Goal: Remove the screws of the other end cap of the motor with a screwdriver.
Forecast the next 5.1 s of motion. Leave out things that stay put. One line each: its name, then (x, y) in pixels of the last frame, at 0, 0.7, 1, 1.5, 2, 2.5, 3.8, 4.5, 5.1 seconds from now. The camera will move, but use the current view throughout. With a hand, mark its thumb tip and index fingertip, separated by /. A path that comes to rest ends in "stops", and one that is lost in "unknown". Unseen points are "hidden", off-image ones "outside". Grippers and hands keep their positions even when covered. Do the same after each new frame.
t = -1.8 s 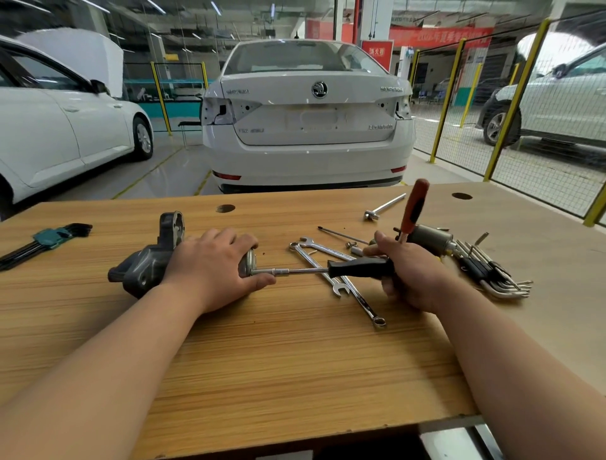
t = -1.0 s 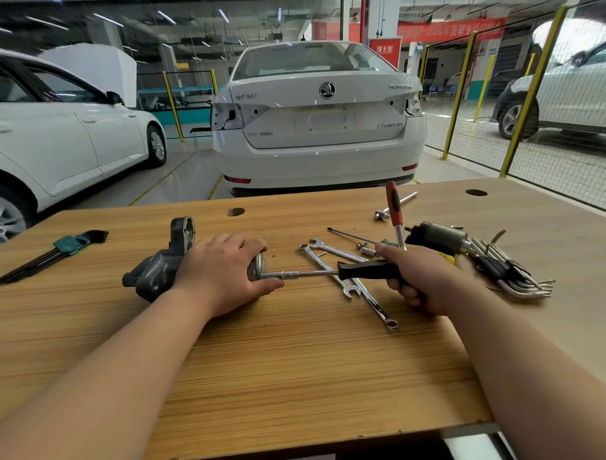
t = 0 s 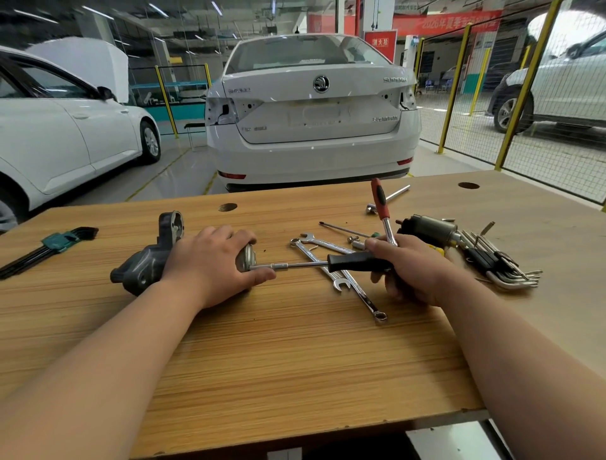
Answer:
red-handled ratchet wrench: (384, 216) (379, 222) (375, 228) (381, 225) (378, 227) (379, 218) (377, 224) (381, 220) (383, 218)
left hand: (275, 269)/(257, 232) (273, 274)/(257, 234) (273, 281)/(257, 234) (266, 280)/(257, 234) (270, 287)/(257, 230) (265, 286)/(256, 232) stops
right hand: (363, 238)/(362, 251) (372, 241)/(364, 234) (370, 227)/(363, 253) (365, 251)/(360, 243) (369, 230)/(366, 252) (368, 253)/(361, 238) (371, 229)/(365, 247) (371, 231)/(366, 248) (363, 261)/(362, 238)

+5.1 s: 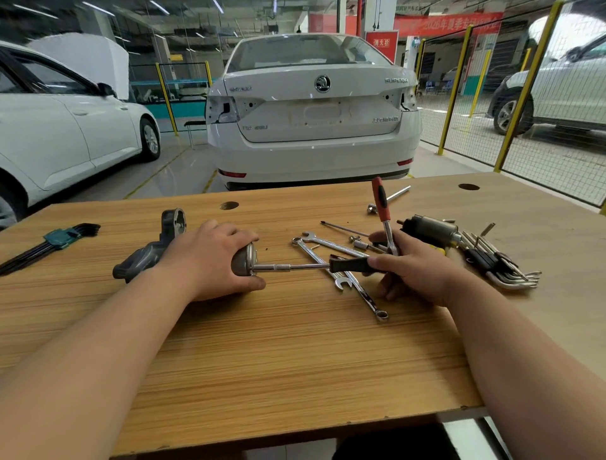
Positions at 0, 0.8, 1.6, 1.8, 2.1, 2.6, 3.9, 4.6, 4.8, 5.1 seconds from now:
left hand: (268, 280)/(260, 229) (261, 277)/(258, 237) (279, 286)/(266, 240) (279, 286)/(267, 241) (277, 283)/(267, 241) (280, 279)/(267, 240) (273, 278)/(267, 237) stops
right hand: (364, 260)/(364, 238) (366, 266)/(357, 235) (376, 263)/(366, 238) (374, 240)/(369, 250) (374, 245)/(372, 257) (375, 237)/(372, 245) (382, 228)/(379, 250) (378, 240)/(374, 237) (385, 228)/(379, 248) (377, 239)/(374, 243)

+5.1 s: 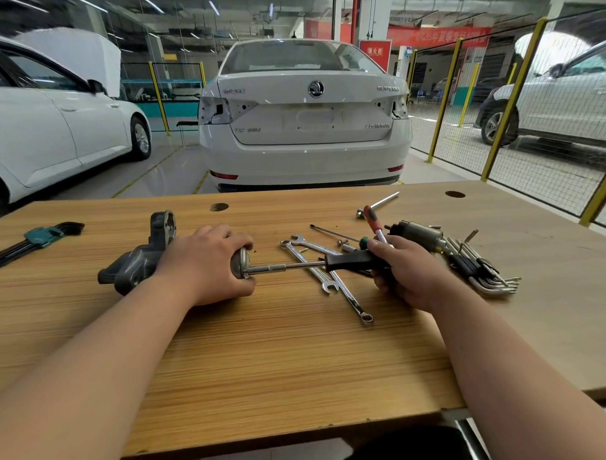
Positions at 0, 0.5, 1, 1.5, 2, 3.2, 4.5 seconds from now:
red-handled ratchet wrench: (378, 231) (376, 233) (377, 233) (382, 224) (381, 226) (375, 225) (379, 212)
right hand: (364, 243)/(361, 247) (369, 252)/(361, 244) (361, 254)/(357, 256) (370, 248)/(360, 241) (367, 244)/(359, 251) (367, 253)/(364, 238) (365, 250)/(360, 231)

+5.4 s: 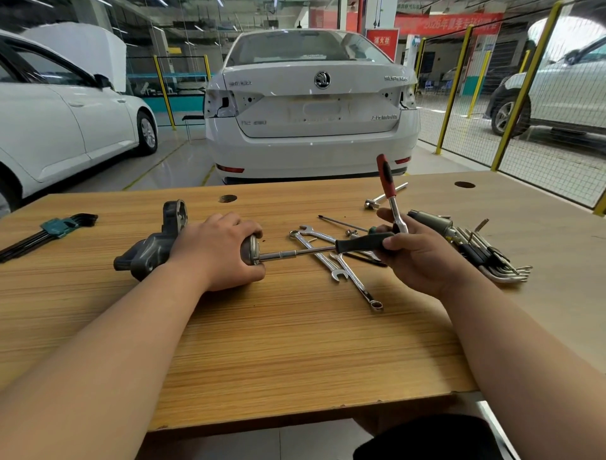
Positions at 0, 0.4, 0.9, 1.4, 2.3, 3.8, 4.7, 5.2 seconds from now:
red-handled ratchet wrench: (391, 196) (383, 217) (391, 205) (385, 218) (397, 204) (379, 217) (389, 214) (383, 216)
right hand: (379, 245)/(374, 214) (383, 216)/(370, 244) (379, 247)/(369, 217) (376, 229)/(370, 239) (376, 262)/(366, 227) (378, 224)/(370, 238) (374, 234)/(370, 241) (377, 218)/(367, 238)

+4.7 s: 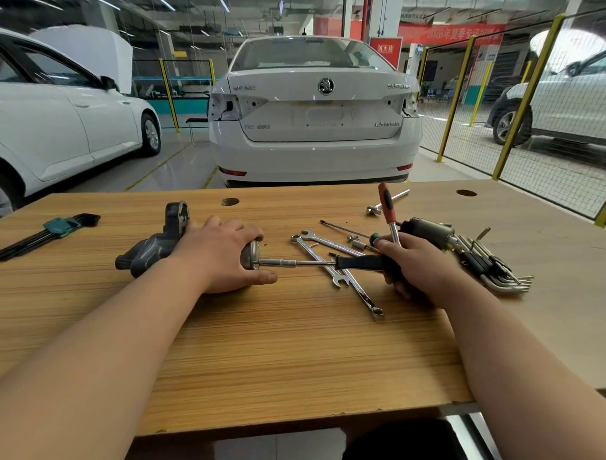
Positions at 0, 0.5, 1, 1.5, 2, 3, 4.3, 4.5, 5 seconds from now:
left hand: (279, 275)/(266, 232) (278, 267)/(264, 230) (278, 264)/(264, 229) (277, 268)/(264, 234) (271, 275)/(265, 233) (279, 267)/(263, 234) (278, 263)/(262, 235) (278, 271)/(262, 235) (279, 261)/(262, 234)
right hand: (376, 241)/(372, 247) (380, 224)/(369, 244) (375, 254)/(369, 240) (381, 228)/(368, 251) (376, 242)/(372, 230) (375, 254)/(369, 234) (377, 235)/(369, 242) (374, 246)/(369, 240) (375, 249)/(369, 237)

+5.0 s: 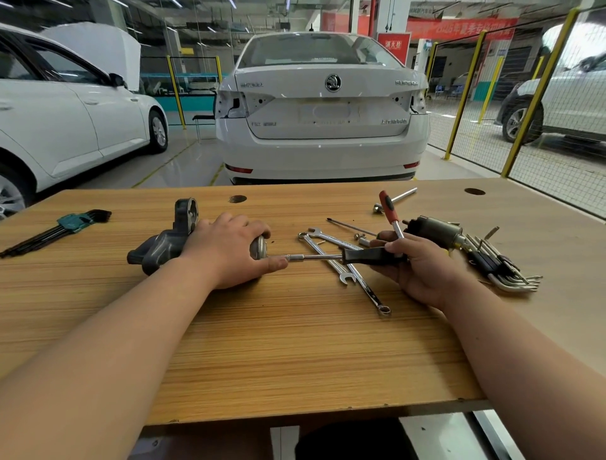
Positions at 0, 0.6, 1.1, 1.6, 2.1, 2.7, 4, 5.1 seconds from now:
red-handled ratchet wrench: (394, 221) (396, 216) (403, 211) (396, 220) (390, 224) (392, 220) stops
left hand: (287, 258)/(270, 231) (286, 274)/(272, 232) (289, 270)/(271, 231) (289, 251)/(270, 232) (290, 257)/(270, 233) (293, 255)/(270, 232) (279, 268)/(271, 233) (282, 268)/(272, 231)
right hand: (382, 248)/(376, 236) (377, 241)/(375, 236) (380, 254)/(378, 228) (386, 241)/(383, 228) (387, 225)/(377, 245) (382, 252)/(378, 235) (383, 230)/(379, 242) (389, 222)/(378, 233)

